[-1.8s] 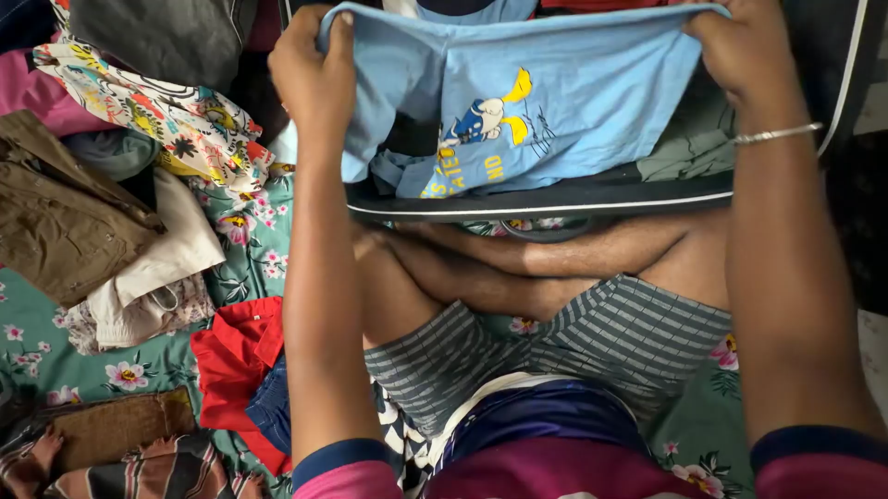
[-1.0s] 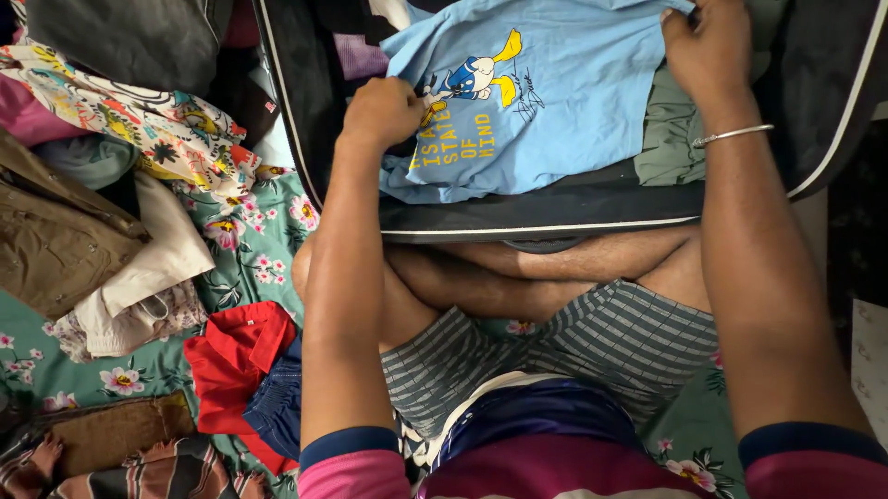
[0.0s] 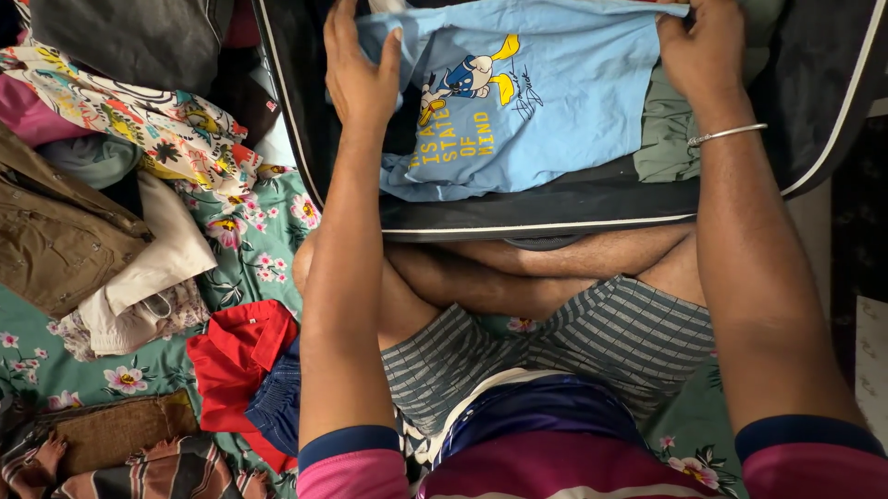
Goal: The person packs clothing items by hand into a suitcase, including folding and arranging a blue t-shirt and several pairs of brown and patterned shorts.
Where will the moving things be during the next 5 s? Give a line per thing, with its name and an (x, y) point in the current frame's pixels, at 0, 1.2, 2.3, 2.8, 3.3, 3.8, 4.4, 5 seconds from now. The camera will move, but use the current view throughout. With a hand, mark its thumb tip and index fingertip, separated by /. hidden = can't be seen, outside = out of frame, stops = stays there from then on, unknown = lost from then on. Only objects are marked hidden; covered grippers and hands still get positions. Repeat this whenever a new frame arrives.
light blue printed t-shirt: (524, 94) (525, 97) (520, 115) (511, 118) (512, 116) stops
left hand: (396, 34)/outside (417, 42)/(381, 20) (386, 95)/(379, 64) (397, 72)/(375, 57) (397, 82)/(395, 74) (380, 66)/(369, 60) stops
right hand: (674, 22)/(666, 11) (686, 12)/(686, 3) (680, 24)/(661, 16) (670, 36)/(658, 31) (628, 61)/(634, 51) (644, 45)/(645, 44) (652, 48)/(655, 43) (662, 60)/(668, 57)

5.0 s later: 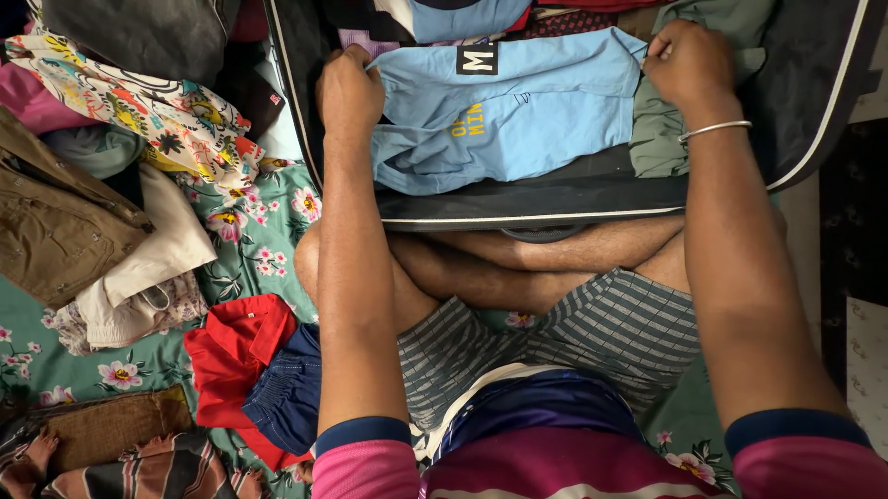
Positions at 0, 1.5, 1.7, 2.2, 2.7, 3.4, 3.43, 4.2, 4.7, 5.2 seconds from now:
left hand: (373, 69)/(365, 65) (372, 69)/(365, 64) (372, 69)/(364, 64) (369, 67)/(364, 64) (368, 56)/(360, 59) (383, 71)/(367, 61) (384, 68)/(366, 55) (458, 187)/(463, 163) (461, 125)/(457, 108) (492, 130)/(477, 127)
right hand: (650, 63)/(656, 59) (622, 54)/(618, 40) (614, 59)/(616, 45) (659, 15)/(654, 23) (666, 22)/(661, 21) (646, 43)/(664, 19) (646, 42)/(666, 19) (567, 162)/(574, 143) (533, 164)/(544, 125) (516, 162)/(526, 127)

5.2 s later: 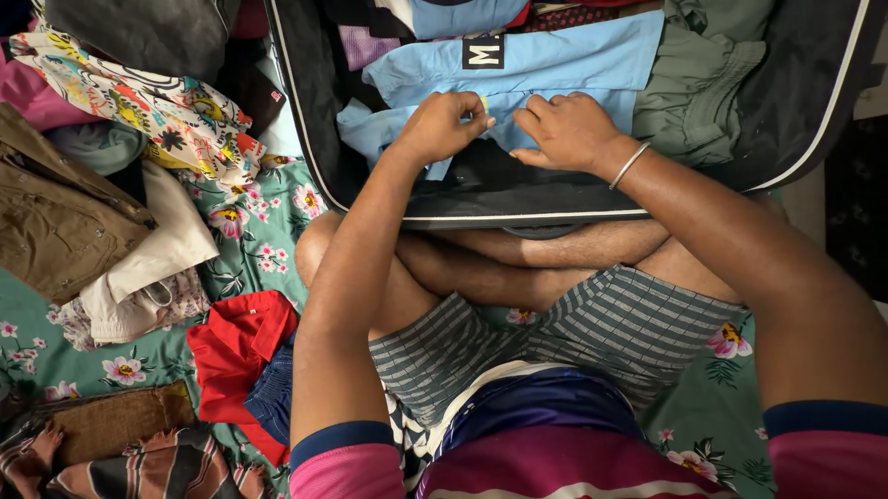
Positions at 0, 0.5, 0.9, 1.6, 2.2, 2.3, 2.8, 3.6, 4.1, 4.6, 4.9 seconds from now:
left hand: (493, 124)/(478, 121) (481, 123)/(473, 105) (478, 119)/(470, 103) (449, 137)/(443, 116) (380, 112)/(376, 95) (392, 100)/(381, 90) (394, 88)/(372, 79) (392, 90)/(371, 81) (412, 70)/(402, 47) (422, 70)/(408, 49) (424, 91)/(413, 57)
right hand: (518, 157)/(528, 121) (521, 173)/(491, 154) (531, 139)/(541, 120) (622, 82)/(617, 74) (668, 71)/(659, 58) (666, 69)/(659, 53) (649, 51)/(665, 37) (566, 84)/(582, 41) (513, 128)/(514, 103) (454, 135)/(454, 134) (498, 96)/(496, 92)

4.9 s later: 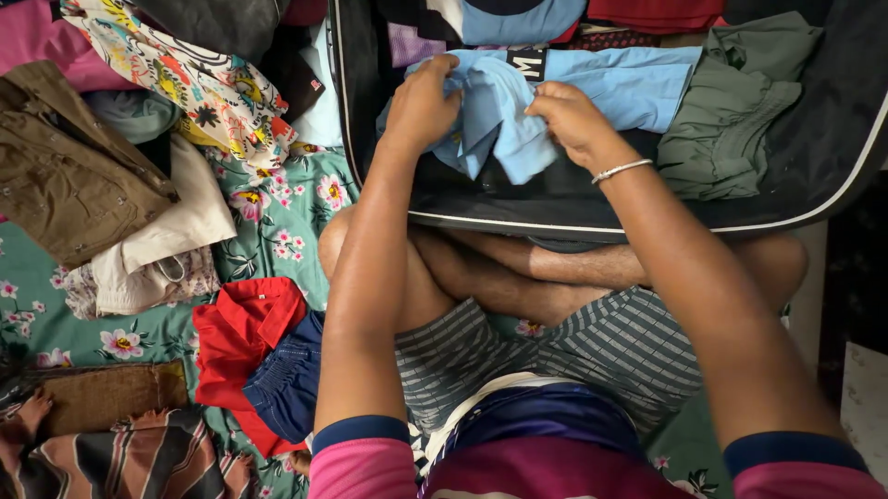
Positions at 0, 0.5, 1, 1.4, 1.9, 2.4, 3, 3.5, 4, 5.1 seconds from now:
light blue printed t-shirt: (524, 100) (527, 100) (541, 94) (538, 97) (533, 97) (533, 99) (532, 93) (541, 103) (542, 97) (544, 95)
left hand: (459, 94)/(452, 60) (474, 116)/(452, 92) (488, 143)/(468, 120) (474, 155)/(463, 135) (419, 116)/(422, 102) (435, 125)/(430, 123) (434, 45)/(431, 58) (487, 67)/(486, 83) (471, 112)/(477, 102) (461, 114)/(464, 105)
right hand: (527, 108)/(526, 104) (621, 65)/(621, 50) (647, 59)/(659, 37) (650, 83)/(664, 59) (657, 71)/(668, 59) (643, 68)/(651, 64) (534, 133)/(544, 115) (568, 113)/(556, 107) (654, 42)/(651, 29) (668, 46)/(671, 44)

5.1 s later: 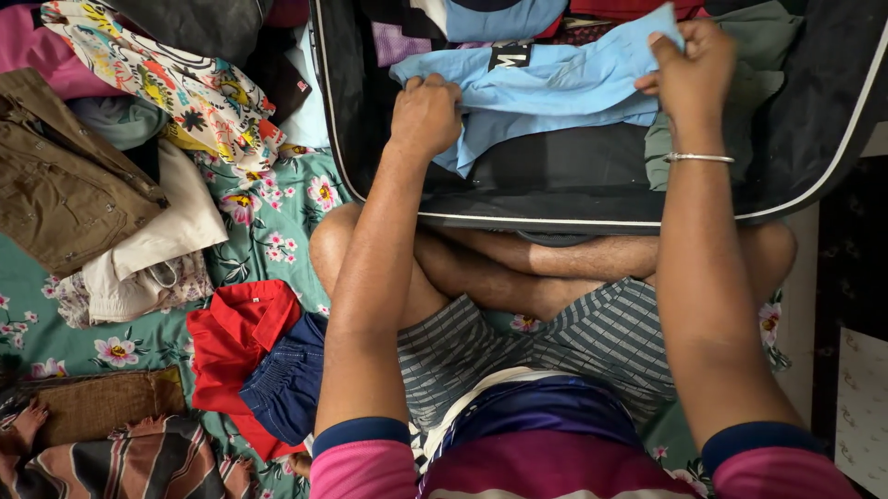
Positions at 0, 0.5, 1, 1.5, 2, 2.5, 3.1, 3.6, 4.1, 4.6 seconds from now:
light blue printed t-shirt: (534, 90) (534, 92) (535, 91) (536, 94) (536, 93) (538, 91) (526, 89) (516, 82) (496, 87) (512, 92)
left hand: (451, 112)/(454, 102) (457, 134)/(450, 106) (480, 119)/(459, 90) (482, 119)/(461, 109) (486, 161)/(467, 102) (500, 169)/(502, 75) (479, 127)/(479, 99) (578, 116)/(571, 15) (558, 63)/(553, 53) (444, 21)/(449, 21)
right hand: (657, 38)/(661, 37) (657, 69)/(665, 71) (664, 77)/(681, 64) (645, 85)/(681, 60) (639, 86)/(678, 65) (655, 52)/(647, 39) (589, 28)/(598, 25) (596, 41)/(605, 36) (560, 93)/(573, 48) (644, 119)/(664, 80)

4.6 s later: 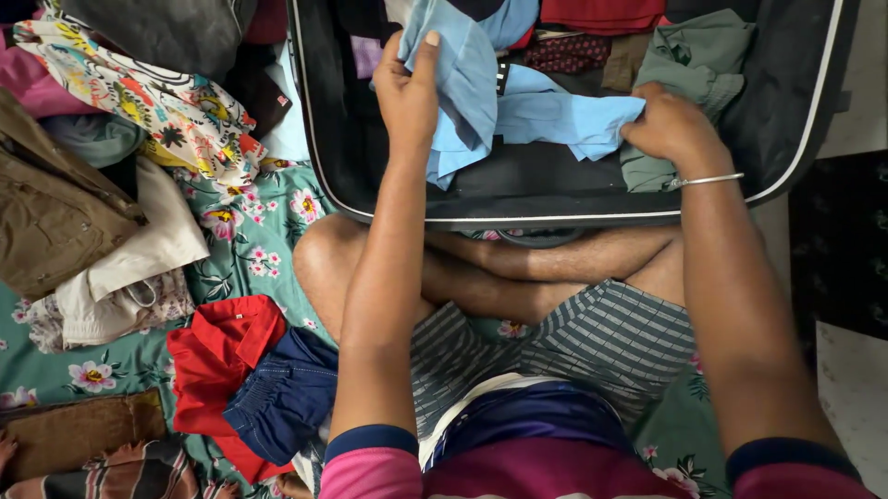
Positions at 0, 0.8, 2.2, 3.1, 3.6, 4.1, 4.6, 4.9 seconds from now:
light blue printed t-shirt: (497, 104) (488, 103) (502, 98) (511, 107) (497, 110) (516, 105) stops
left hand: (430, 37)/(435, 38) (438, 40)/(444, 41) (579, 110)/(584, 66) (505, 157)/(451, 96) (417, 135)/(412, 133) (413, 125)/(411, 123) (432, 139)/(419, 133) (442, 120)/(412, 118)
right hand: (622, 126)/(638, 90) (587, 123)/(590, 108) (613, 74)/(591, 32) (494, 46)/(493, 8) (486, 48)/(488, 11) (593, 92)/(588, 78) (612, 107)/(617, 83) (610, 97)/(631, 68)

